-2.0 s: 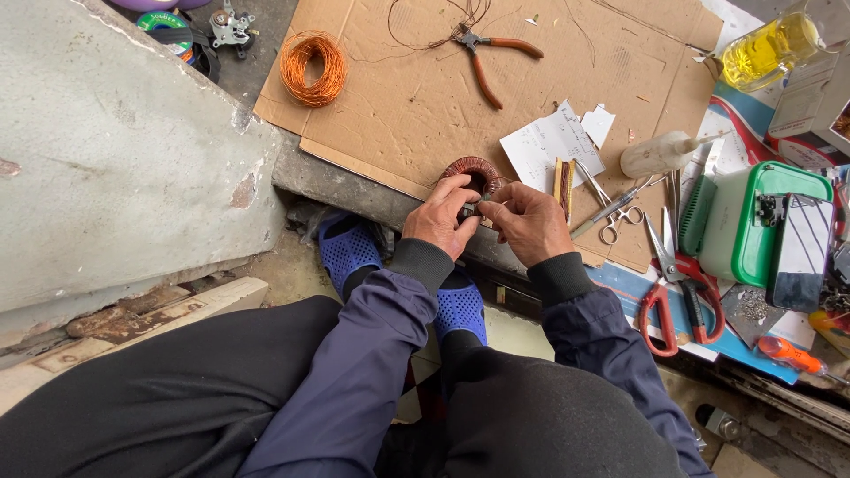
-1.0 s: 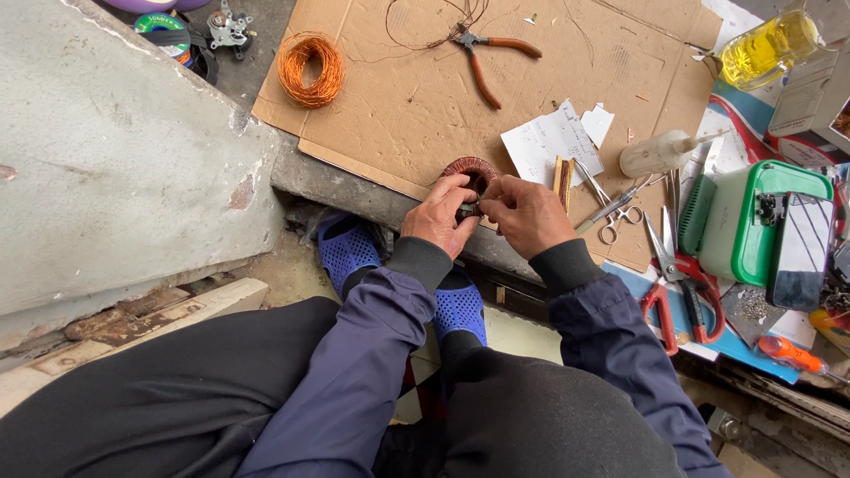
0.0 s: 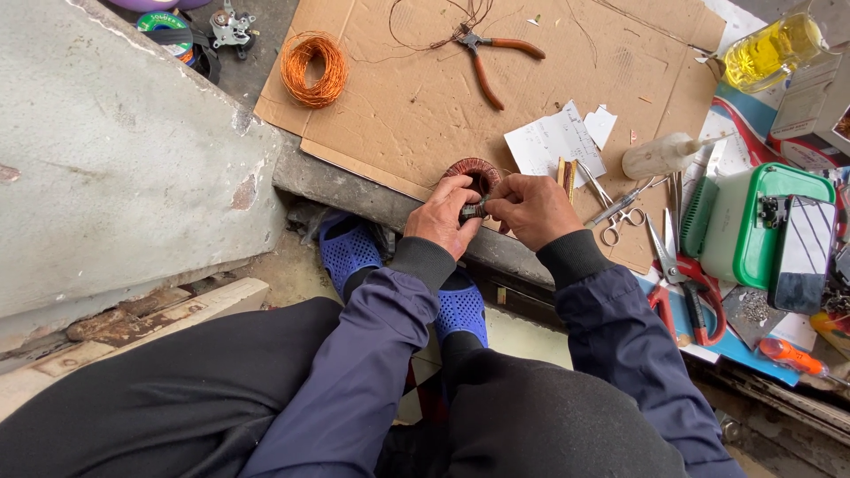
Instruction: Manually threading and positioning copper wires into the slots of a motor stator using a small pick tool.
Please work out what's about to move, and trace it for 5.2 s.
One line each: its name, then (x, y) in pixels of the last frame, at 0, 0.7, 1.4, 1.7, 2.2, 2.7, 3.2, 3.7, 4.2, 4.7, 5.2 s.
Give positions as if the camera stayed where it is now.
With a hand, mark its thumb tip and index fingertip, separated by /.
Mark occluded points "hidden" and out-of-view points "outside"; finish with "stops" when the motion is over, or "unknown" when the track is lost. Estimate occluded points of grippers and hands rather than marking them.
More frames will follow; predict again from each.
left hand: (477, 220)/(476, 201) (478, 220)/(476, 199) (472, 218)/(460, 209) (472, 219)/(460, 216) stops

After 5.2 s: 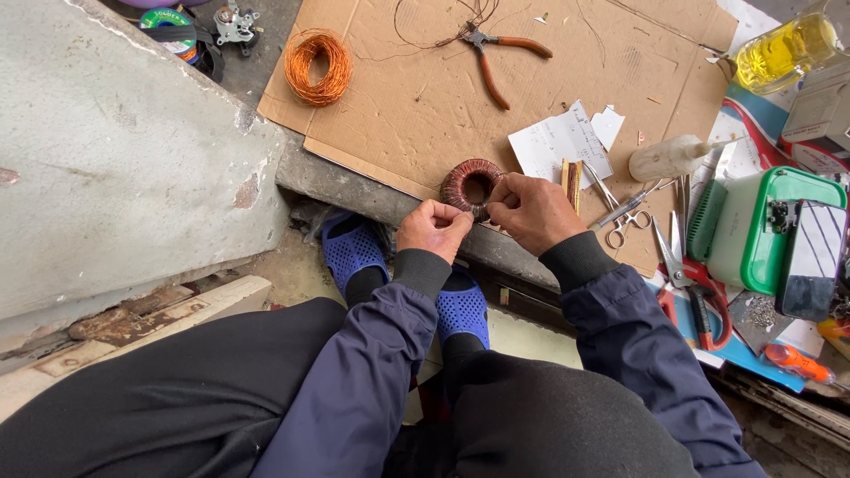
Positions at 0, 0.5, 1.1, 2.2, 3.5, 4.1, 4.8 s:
metal pick with wire loop handle: hidden hidden hidden hidden (578, 255) (527, 245) (525, 246)
left hand: (468, 220)/(459, 222) (470, 220)/(461, 223) (476, 220)/(459, 163) (482, 218)/(465, 172) stops
right hand: (495, 213)/(498, 211) (497, 213)/(492, 209) (509, 219)/(510, 204) (657, 192)/(651, 206) (533, 236)/(544, 232) (491, 220)/(502, 224) (489, 221)/(499, 226)

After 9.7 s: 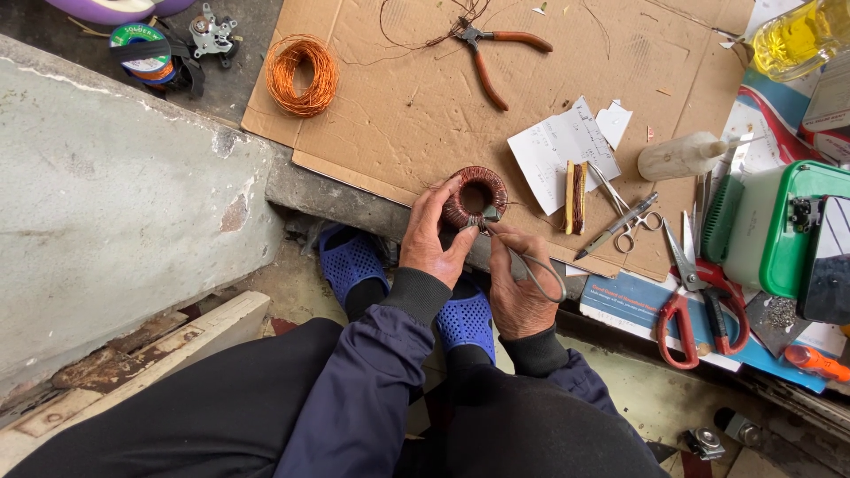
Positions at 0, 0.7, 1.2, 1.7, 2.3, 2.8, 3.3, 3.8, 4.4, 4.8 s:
metal pick with wire loop handle: (525, 263) (530, 262) (526, 260) (545, 247) (532, 254) (537, 254) (537, 260) (531, 267) (513, 284) (517, 282)
right hand: (492, 234)/(500, 241) (492, 233)/(502, 241) (491, 233)/(497, 239) (503, 227)/(509, 229) (494, 228)/(500, 230) (498, 229)/(503, 227) (497, 230)/(502, 230) (491, 239)/(500, 243) (486, 250)/(488, 253) (487, 247)/(490, 252)

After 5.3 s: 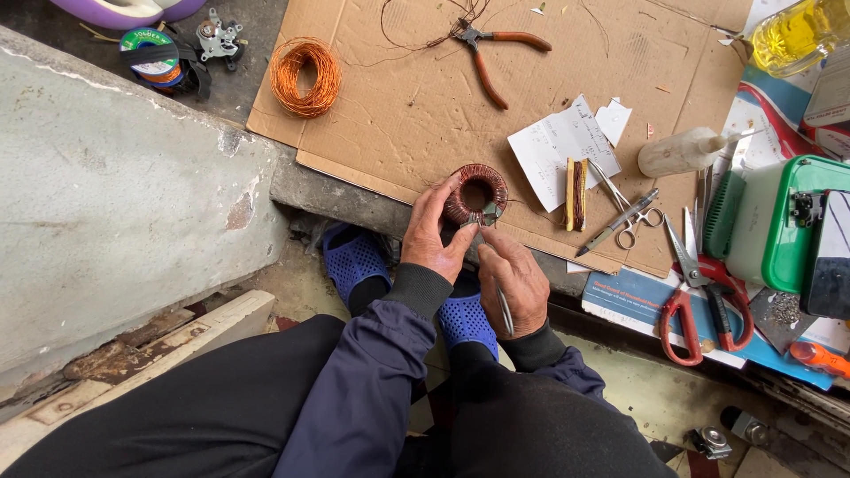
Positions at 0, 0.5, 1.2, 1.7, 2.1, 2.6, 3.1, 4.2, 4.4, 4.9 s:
metal pick with wire loop handle: (502, 295) (490, 304) (490, 308) (497, 304) (562, 317) (517, 313) (497, 310) (491, 279) stops
left hand: (478, 223)/(458, 174) (474, 223)/(461, 174) (467, 217)/(460, 173) (446, 204)/(435, 169) (446, 205)/(433, 185) (496, 259)/(502, 265) (494, 267)/(488, 252) (465, 217)/(460, 210) stops
right hand: (483, 251)/(478, 251) (483, 251)/(471, 236) (484, 250)/(466, 232) (482, 252)/(463, 242) (524, 277)/(514, 258) (514, 313)/(492, 298) (545, 334)/(520, 303) (494, 266)/(479, 252) stops

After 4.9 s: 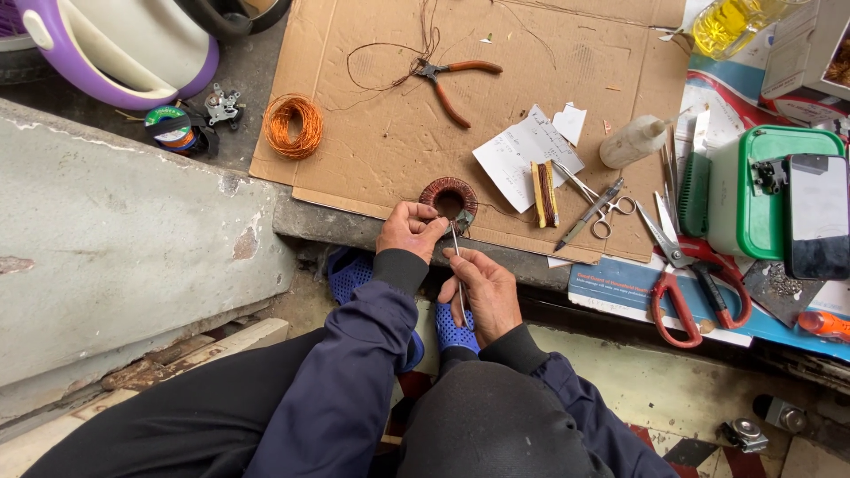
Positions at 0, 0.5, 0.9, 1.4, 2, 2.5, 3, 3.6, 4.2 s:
metal pick with wire loop handle: (460, 275) (465, 274) (468, 272) (469, 253) (496, 256) (688, 231) hidden hidden (604, 273)
left hand: (443, 223)/(432, 219) (449, 224)/(431, 220) (449, 224)/(431, 218) (448, 225)/(430, 218) (442, 222)/(430, 219) (425, 233)/(416, 227) (429, 243)/(418, 235) (439, 246)/(427, 230) (443, 267)/(444, 258)
right hand: (459, 261)/(448, 252) (457, 263)/(448, 254) (458, 262)/(451, 249) (460, 266)/(455, 247) (489, 276)/(480, 263) (645, 232)/(657, 213) (613, 212)/(617, 196) (613, 212)/(614, 191) (609, 210)/(615, 189)

